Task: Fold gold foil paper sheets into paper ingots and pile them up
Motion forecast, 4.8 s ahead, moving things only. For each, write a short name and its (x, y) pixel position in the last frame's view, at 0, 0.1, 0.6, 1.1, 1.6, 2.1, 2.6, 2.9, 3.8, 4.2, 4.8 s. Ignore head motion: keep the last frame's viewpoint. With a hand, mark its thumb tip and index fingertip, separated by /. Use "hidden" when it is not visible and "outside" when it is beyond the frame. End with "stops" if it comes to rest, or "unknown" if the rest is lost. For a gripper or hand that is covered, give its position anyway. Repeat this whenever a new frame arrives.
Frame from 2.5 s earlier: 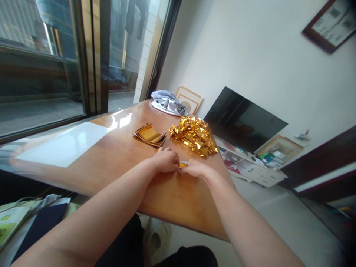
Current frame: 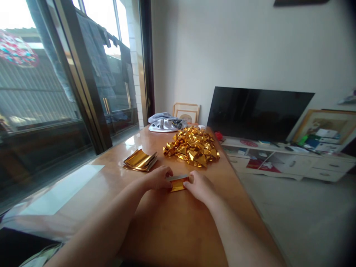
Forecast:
gold foil paper sheet: (178, 184) (178, 184) (178, 185) (180, 187) (178, 186) (174, 189) (173, 190) (172, 190) (172, 187) stops
left hand: (170, 187)/(172, 178) (171, 186)/(172, 178) (170, 186)/(171, 182) (171, 186)/(173, 183) (170, 185)/(172, 183) (167, 179)/(170, 182) (168, 183)/(166, 187) (168, 186)/(167, 187) (167, 188)/(170, 190) (167, 191)/(168, 191) (163, 188)/(167, 188)
right hand: (186, 183)/(190, 180) (186, 182)/(190, 180) (187, 182)/(188, 175) (189, 181)/(188, 181) (191, 178)/(189, 176) (182, 189)/(177, 188) (183, 190)/(175, 189) (178, 194)/(175, 191) (176, 190)/(174, 191) (177, 187)/(177, 192) (178, 186)/(179, 189)

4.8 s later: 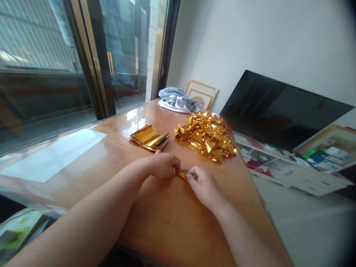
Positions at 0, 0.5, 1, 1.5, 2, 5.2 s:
gold foil paper sheet: (183, 175) (182, 174) (182, 174) (183, 175) (184, 175) (194, 176)
left hand: (173, 174)/(177, 176) (175, 170)/(173, 172) (180, 173)/(174, 171) (180, 172)/(173, 171) (182, 172)/(174, 171) (179, 174)/(183, 175)
right hand: (189, 176)/(190, 180) (190, 176)/(191, 180) (189, 176)/(191, 178) (191, 177)/(191, 178) (191, 177)/(188, 177) (201, 195)/(192, 193)

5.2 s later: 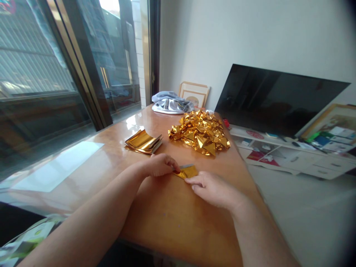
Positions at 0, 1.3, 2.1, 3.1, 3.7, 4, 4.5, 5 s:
left hand: (173, 172)/(178, 173) (180, 171)/(182, 173) (184, 176)/(187, 177) (183, 177)/(185, 176) (184, 176)/(186, 176) (185, 174)/(187, 176) (178, 173)/(183, 177) (186, 174)/(184, 175)
right hand: (194, 188)/(186, 188) (194, 170)/(195, 171) (200, 178)/(195, 177) (198, 179)/(194, 180) (190, 182)/(195, 180) (191, 183)/(195, 180) (194, 177)/(195, 180) (196, 180)/(195, 176)

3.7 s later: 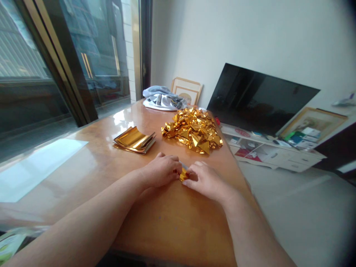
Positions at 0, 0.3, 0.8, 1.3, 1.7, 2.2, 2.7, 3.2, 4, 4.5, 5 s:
left hand: (179, 176)/(181, 176) (180, 174)/(181, 175) (173, 173)/(177, 177) (181, 174)/(179, 175) (183, 177)/(181, 175) (183, 171)/(182, 173) (183, 170)/(180, 173) (179, 168)/(175, 171) (178, 169)/(176, 170) (177, 169)/(181, 172) (176, 170)/(182, 172)
right hand: (185, 182)/(190, 179) (186, 183)/(190, 179) (188, 177)/(190, 179) (190, 179)/(190, 175) (191, 177)/(190, 176) (197, 177)/(190, 175) (190, 174)/(192, 176) (190, 173)/(193, 178) (190, 173)/(192, 176) (192, 172)/(193, 174) (192, 172)/(191, 171)

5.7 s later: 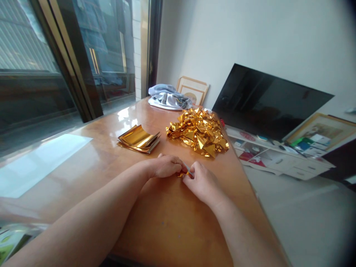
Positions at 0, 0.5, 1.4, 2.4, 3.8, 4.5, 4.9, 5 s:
gold foil paper sheet: (186, 174) (186, 174) (186, 175) (183, 172) (190, 161) (199, 225) hidden hidden
left hand: (182, 170)/(189, 175) (181, 170)/(188, 176) (182, 171)/(186, 172) (180, 167)/(180, 165) (179, 153)/(176, 153) (204, 218)/(202, 219) unknown
right hand: (187, 176)/(193, 175) (181, 177)/(192, 173) (195, 175)/(194, 177) (189, 172)/(193, 175) (200, 163)/(202, 171) (224, 229)/(227, 245) unknown

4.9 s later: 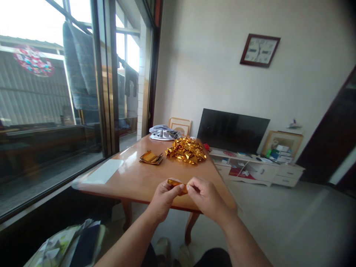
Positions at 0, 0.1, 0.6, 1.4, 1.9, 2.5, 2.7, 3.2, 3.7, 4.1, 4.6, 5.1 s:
gold foil paper sheet: (179, 186) (178, 188) (180, 187) (183, 186) (183, 190) (186, 200) (186, 202) (187, 206) (186, 201) (184, 199) (182, 198) (182, 195)
left hand: (184, 186)/(183, 188) (183, 188)/(183, 189) (179, 183)/(181, 184) (176, 180)/(176, 188) (175, 183)/(175, 191) (181, 188)/(181, 198) (182, 190)/(181, 200) (181, 189)/(182, 195) (181, 189)/(179, 190) stops
right hand: (191, 187)/(192, 194) (191, 189)/(192, 196) (195, 183)/(191, 188) (200, 184)/(198, 191) (198, 188)/(195, 190) (188, 191)/(189, 196) stops

